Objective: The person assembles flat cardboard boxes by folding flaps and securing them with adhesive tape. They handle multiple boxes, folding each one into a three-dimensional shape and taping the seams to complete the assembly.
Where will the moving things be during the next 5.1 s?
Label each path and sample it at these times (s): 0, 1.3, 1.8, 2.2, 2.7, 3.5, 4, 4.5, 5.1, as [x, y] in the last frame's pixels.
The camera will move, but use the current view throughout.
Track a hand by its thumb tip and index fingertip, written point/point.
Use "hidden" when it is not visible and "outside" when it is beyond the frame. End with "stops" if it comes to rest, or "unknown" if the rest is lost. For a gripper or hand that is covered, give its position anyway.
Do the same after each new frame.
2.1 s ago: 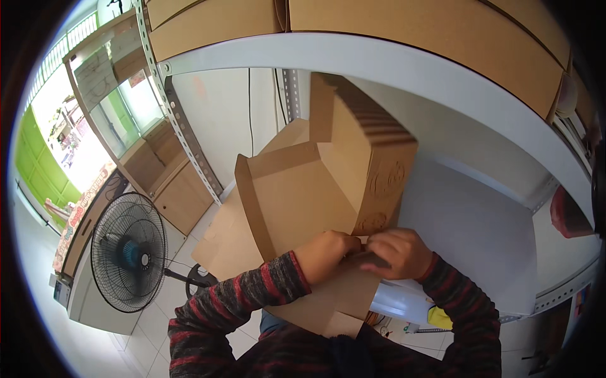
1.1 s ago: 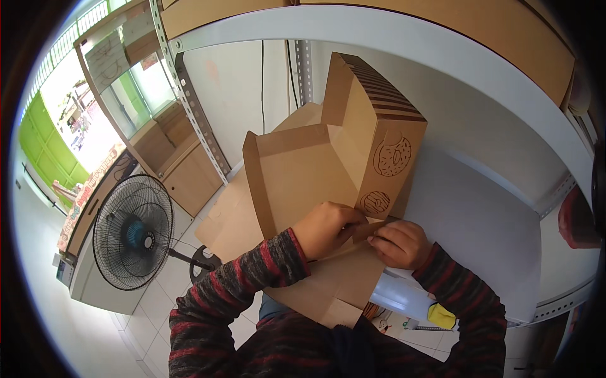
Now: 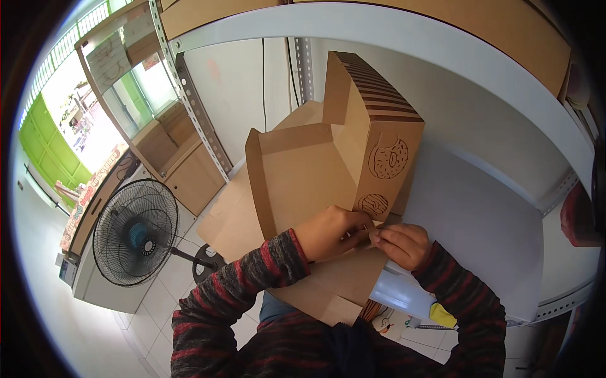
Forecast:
brown cardboard donut box with striped lid: [339, 161] [339, 162] [341, 162] [340, 163] [335, 162] [341, 164] [335, 166] [342, 167] [356, 179]
left hand: [358, 234]/[369, 229] [364, 238]/[372, 230] [362, 237]/[372, 231] [354, 236]/[370, 230] [356, 239]/[366, 232] [354, 240]/[350, 234] [360, 232]/[348, 230] [358, 240]/[348, 239] [335, 269]/[336, 259]
right hand: [378, 243]/[379, 240] [379, 242]/[387, 243] [379, 242]/[387, 244] [379, 242]/[381, 240] [381, 235]/[383, 236] [372, 239]/[381, 232] [369, 239]/[376, 233] [379, 231]/[382, 226] [406, 204]/[407, 176]

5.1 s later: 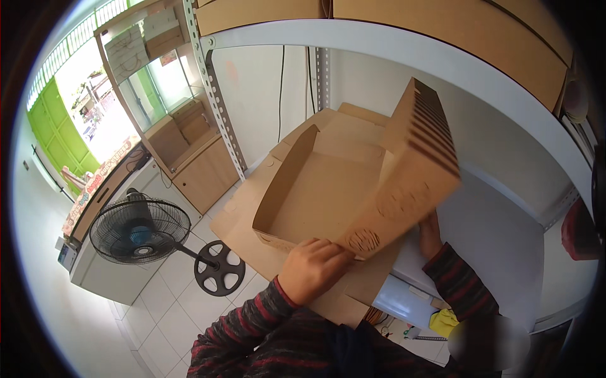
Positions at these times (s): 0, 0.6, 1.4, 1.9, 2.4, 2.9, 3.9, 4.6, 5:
brown cardboard donut box with striped lid: [369, 184] [348, 186] [334, 190] [301, 235] [351, 175] [325, 187] [317, 168] [309, 168] [307, 169]
left hand: [346, 268]/[347, 258] [306, 269]/[290, 263] [251, 193]/[251, 190] [239, 186]/[256, 178] [266, 195]/[272, 172] [339, 253]/[318, 220] [352, 237]/[360, 231] [334, 243]/[346, 239] [327, 247]/[340, 241]
right hand: [414, 210]/[416, 185] [433, 200]/[432, 170] [390, 272]/[393, 220] [351, 304]/[341, 290] [356, 260]/[372, 230] [353, 270]/[360, 235] [422, 227]/[415, 225] [404, 225]/[403, 221] [392, 228]/[396, 224]

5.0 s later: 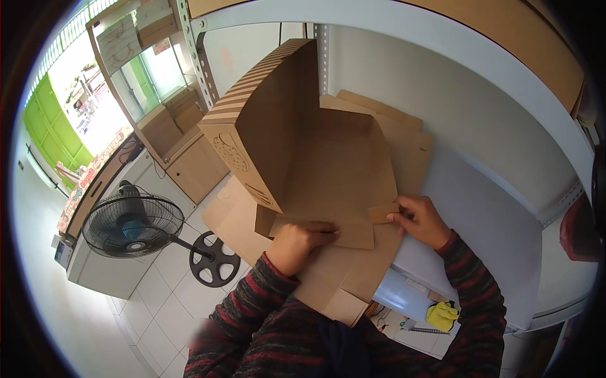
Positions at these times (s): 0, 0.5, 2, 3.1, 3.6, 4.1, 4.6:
brown cardboard donut box with striped lid: [303, 159] [283, 166] stops
left hand: [324, 240]/[337, 234] [357, 230]/[356, 221] [355, 226]/[370, 220] [356, 224]/[359, 220] stops
right hand: [391, 221]/[396, 217] [373, 231]/[382, 226] [377, 239]/[382, 237] [377, 234]/[378, 229] [377, 232]/[379, 231] stops

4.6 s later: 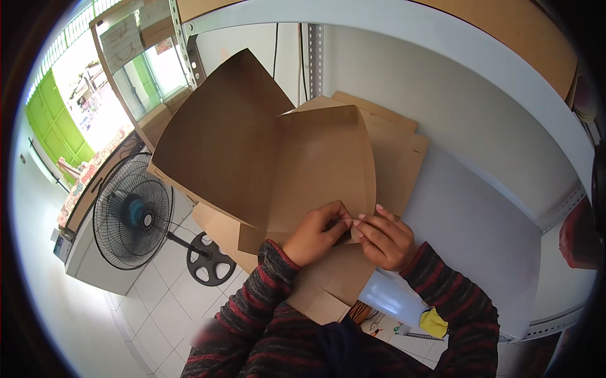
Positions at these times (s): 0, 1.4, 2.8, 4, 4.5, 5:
brown cardboard donut box with striped lid: [275, 165] [287, 166] [280, 164] [314, 165] [294, 169] [307, 171]
left hand: [347, 223]/[346, 225] [349, 231]/[351, 221] [276, 227]/[273, 222] [304, 238]/[310, 229] [297, 231]/[299, 226] [297, 246]/[311, 232]
right hand: [362, 236]/[368, 238] [359, 231]/[366, 231] [328, 237]/[322, 234] [332, 245]/[333, 245] [325, 244]/[333, 251] [327, 249]/[334, 255]

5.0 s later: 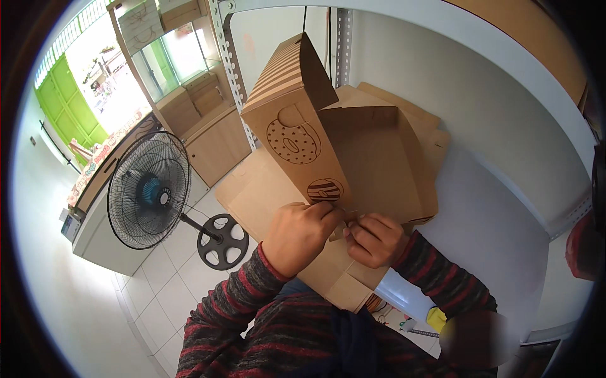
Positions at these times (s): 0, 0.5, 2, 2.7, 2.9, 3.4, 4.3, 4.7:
brown cardboard donut box with striped lid: [337, 154] [346, 153] [357, 145] [363, 147] [360, 145] [370, 146] stops
left hand: [324, 227]/[337, 214] [326, 230]/[343, 219] [330, 217]/[332, 210] [321, 223]/[317, 212] [335, 231]/[327, 213] [332, 212]/[335, 207] [338, 215]/[339, 208] [337, 215]/[338, 208]
right hand: [352, 232]/[358, 238] [353, 241]/[358, 242] [354, 231]/[356, 235] [355, 220]/[360, 219] [355, 219]/[360, 220] [358, 221]/[363, 222] [357, 231]/[363, 234] [358, 226]/[364, 229]

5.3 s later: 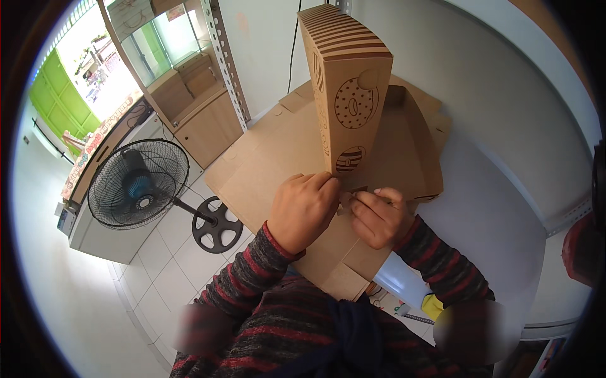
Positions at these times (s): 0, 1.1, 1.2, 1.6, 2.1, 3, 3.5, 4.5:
brown cardboard donut box with striped lid: [371, 126] [359, 122] [360, 123] [364, 123] [368, 125] [362, 127] stops

